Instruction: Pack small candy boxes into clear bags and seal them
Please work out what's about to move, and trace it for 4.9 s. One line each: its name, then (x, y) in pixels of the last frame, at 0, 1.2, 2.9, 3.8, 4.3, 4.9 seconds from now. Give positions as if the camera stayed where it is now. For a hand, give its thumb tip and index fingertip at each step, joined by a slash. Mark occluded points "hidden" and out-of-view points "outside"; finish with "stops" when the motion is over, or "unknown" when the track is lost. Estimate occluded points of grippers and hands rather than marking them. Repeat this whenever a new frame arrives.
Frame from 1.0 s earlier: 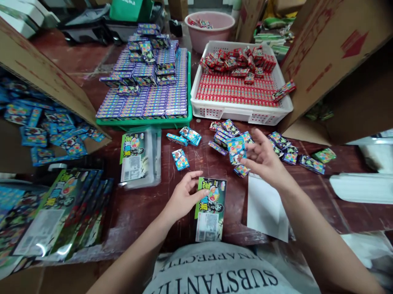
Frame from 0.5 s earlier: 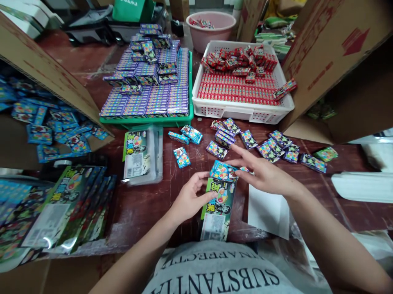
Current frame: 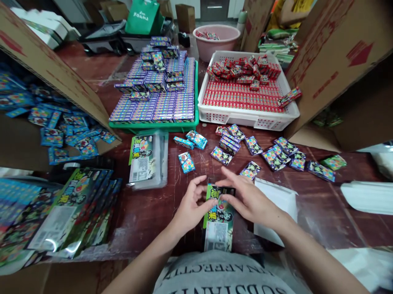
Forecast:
clear candy bag with green card: (219, 217) (213, 221) (69, 212) (88, 215) (83, 216) (62, 223)
stack of filled candy bags: (79, 211) (79, 211) (79, 211) (79, 211) (79, 211) (72, 226)
green display box with white interior: (18, 220) (18, 220) hidden outside outside outside
left hand: (216, 202)/(206, 180) (209, 193)/(209, 194) unknown
right hand: (228, 197)/(224, 170) (222, 190)/(229, 165) (75, 177)/(94, 174) (90, 183)/(104, 177) (88, 181)/(100, 176) (77, 185)/(95, 186)

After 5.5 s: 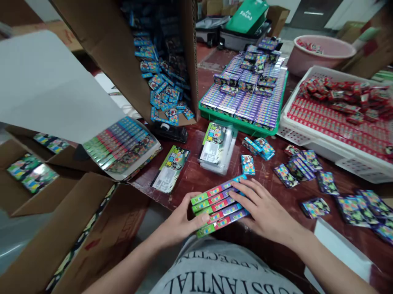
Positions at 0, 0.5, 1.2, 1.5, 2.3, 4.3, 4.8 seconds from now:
stack of filled candy bags: (221, 206) (219, 214) (217, 214) (221, 205) (220, 212) hidden hidden
green display box with white interior: (122, 148) (122, 148) (122, 148) (122, 148) (122, 148) (240, 212) (230, 211)
left hand: (207, 216)/(206, 198) (199, 219)/(202, 202) (208, 247)/(196, 193) (212, 230)/(200, 192) (60, 157)/outside (238, 207)/(235, 194) (262, 200)/(243, 190)
right hand: (240, 213)/(229, 195) (247, 218)/(226, 200) (245, 212)/(228, 193) (239, 220)/(242, 177) (239, 211)/(230, 193) unknown

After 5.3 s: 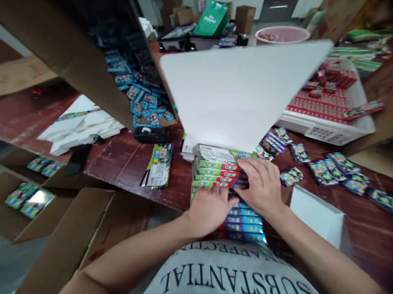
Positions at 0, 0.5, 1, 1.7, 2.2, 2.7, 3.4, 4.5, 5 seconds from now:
stack of filled candy bags: (222, 167) (211, 182) (220, 173) (228, 176) (228, 176) hidden hidden hidden hidden
green display box with white interior: (227, 204) (222, 213) (224, 207) (222, 187) (229, 187) (229, 203) (228, 183) (226, 187) (226, 187)
left hand: (233, 202)/(226, 191) (196, 175)/(201, 168) (210, 193)/(209, 168) (201, 195)/(194, 172) (214, 182)/(206, 160) (220, 238)/(223, 201) (225, 228)/(233, 207) (192, 172)/(194, 161) (151, 143)/(143, 119)
right hand: (235, 184)/(241, 164) (218, 179)/(214, 169) (220, 194)/(225, 164) (235, 197)/(237, 169) (243, 173)/(244, 149) (269, 243)/(253, 198) (274, 218)/(259, 210) (295, 219)/(311, 197) (271, 183)/(278, 161)

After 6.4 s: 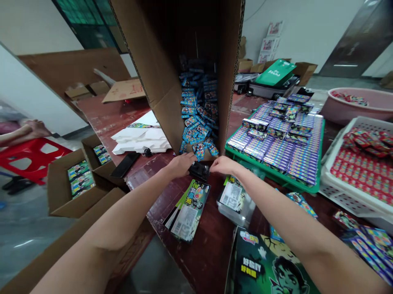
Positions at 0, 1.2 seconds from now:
green display box with white interior: (273, 268) (279, 279)
left hand: (187, 171)/(196, 162) outside
right hand: (207, 167)/(210, 167) outside

